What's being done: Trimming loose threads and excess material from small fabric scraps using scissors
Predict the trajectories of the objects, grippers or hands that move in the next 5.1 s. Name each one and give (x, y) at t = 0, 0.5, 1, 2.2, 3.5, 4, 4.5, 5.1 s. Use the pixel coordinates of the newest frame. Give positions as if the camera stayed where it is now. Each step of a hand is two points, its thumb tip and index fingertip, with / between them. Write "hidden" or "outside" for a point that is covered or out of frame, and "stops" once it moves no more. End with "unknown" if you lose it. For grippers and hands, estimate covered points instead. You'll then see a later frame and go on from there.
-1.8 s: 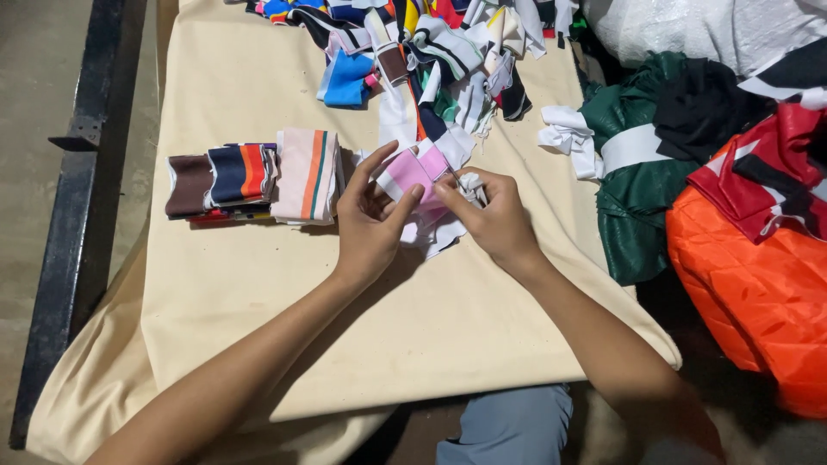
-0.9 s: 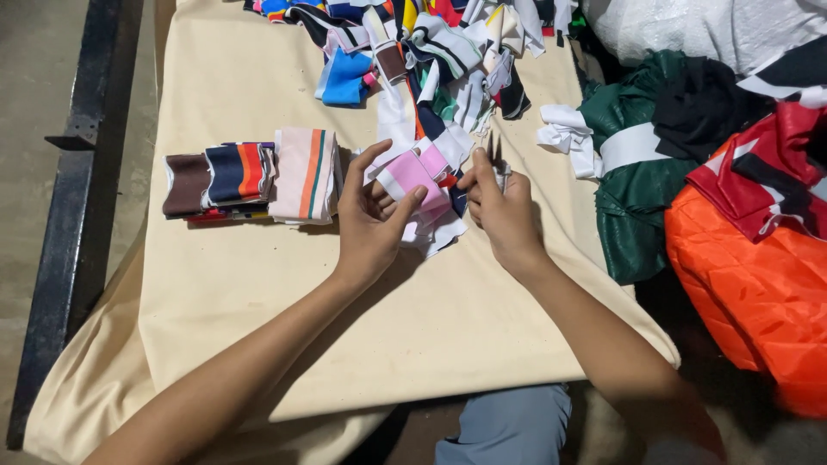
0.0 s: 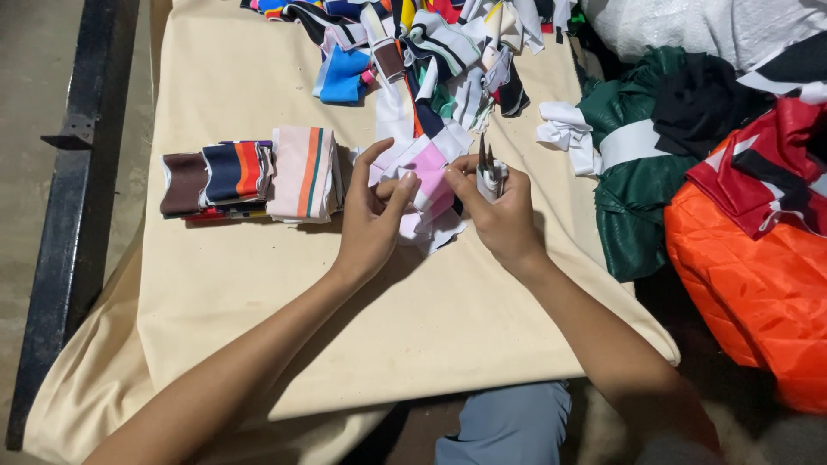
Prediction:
pink and white fabric scrap: (425, 178) (425, 177) (413, 172) stops
thread snips with white-wrapped handle: (488, 172) (490, 171) (468, 182) (428, 193) stops
left hand: (412, 177)/(392, 143) (418, 187)/(424, 211) (432, 185)/(428, 182) (421, 177)/(427, 176) stops
right hand: (447, 172)/(448, 171) (452, 173)/(451, 174) (432, 183)/(434, 181) (428, 192)/(425, 223) stops

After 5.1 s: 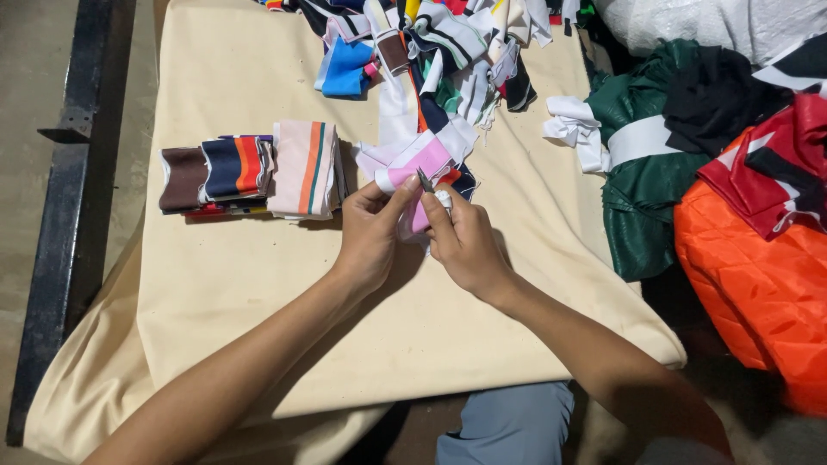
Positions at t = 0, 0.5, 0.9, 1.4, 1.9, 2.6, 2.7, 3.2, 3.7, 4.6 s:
thread snips with white-wrapped handle: (434, 191) (437, 192) (462, 181) (459, 186) (445, 184) stops
left hand: (427, 177)/(429, 174) (430, 176)/(432, 176) (429, 175)/(429, 170) (409, 159)/(409, 155) (425, 175)/(410, 155) (420, 183)/(405, 162) (419, 184)/(404, 166) (427, 183)/(413, 167) (431, 182)/(418, 167) (426, 187)/(413, 172)
right hand: (434, 191)/(430, 229) (434, 190)/(430, 225) (447, 178)/(437, 193) (442, 210)/(445, 210) (433, 188)/(440, 211) (438, 191)/(436, 222) (438, 191)/(436, 222) (438, 188)/(439, 226) stops

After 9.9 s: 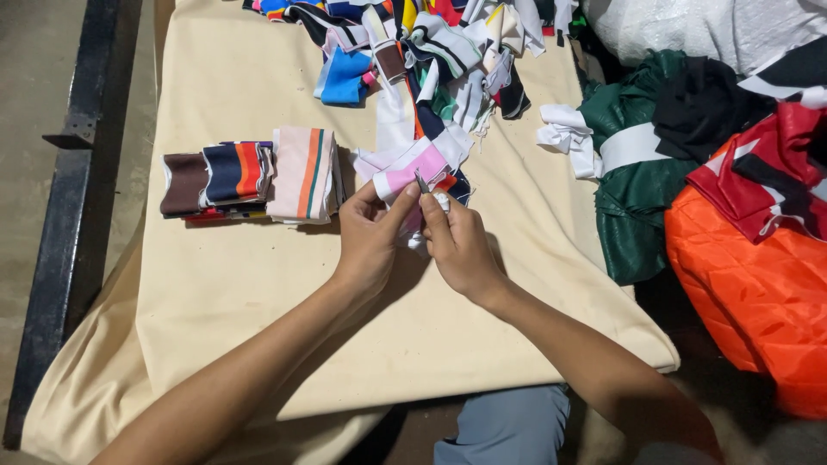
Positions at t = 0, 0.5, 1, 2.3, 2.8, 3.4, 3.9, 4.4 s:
thread snips with white-wrapped handle: (430, 194) (433, 193) (457, 193) (439, 187) (434, 189) stops
left hand: (421, 188)/(415, 179) (422, 187)/(419, 179) (420, 185)/(413, 172) (421, 179)/(404, 164) (414, 190)/(396, 177) stops
right hand: (427, 196)/(424, 232) (429, 193)/(424, 228) (422, 192)/(427, 195) (442, 187)/(434, 215) (436, 189)/(427, 225) (432, 199)/(421, 216) (434, 198)/(425, 220) (435, 200)/(426, 224)

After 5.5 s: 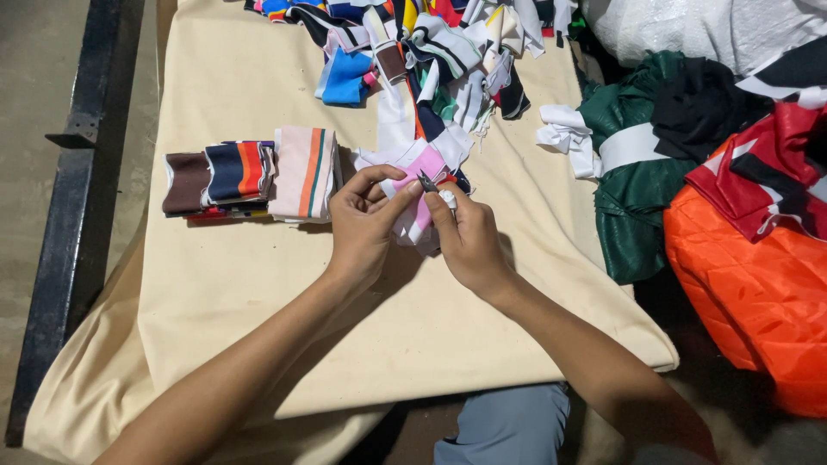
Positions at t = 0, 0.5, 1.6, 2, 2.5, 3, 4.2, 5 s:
left hand: (417, 189)/(401, 177) (419, 188)/(403, 177) (428, 192)/(409, 179) (423, 196)/(404, 174) (426, 193)/(400, 171) (428, 195)/(402, 173) (432, 196)/(408, 175) (433, 200)/(413, 177)

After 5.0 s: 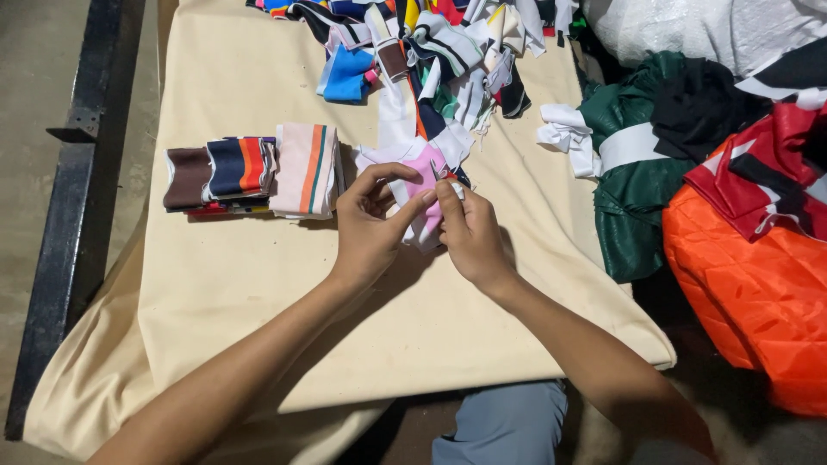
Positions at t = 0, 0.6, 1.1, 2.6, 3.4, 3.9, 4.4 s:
thread snips with white-wrapped handle: (443, 181) (465, 181) (472, 182) (436, 186) (436, 187) (438, 186) (457, 184)
left hand: (433, 196)/(413, 173) (426, 191)/(405, 165) (433, 193)/(414, 160) (419, 185)/(397, 158) (418, 187)/(397, 162) (420, 188)/(397, 163) (427, 183)/(402, 157)
right hand: (445, 186)/(432, 215) (457, 174)/(438, 203) (441, 179)/(441, 183) (434, 187)/(427, 215) (434, 192)/(426, 219) (436, 190)/(428, 220) (446, 183)/(436, 194)

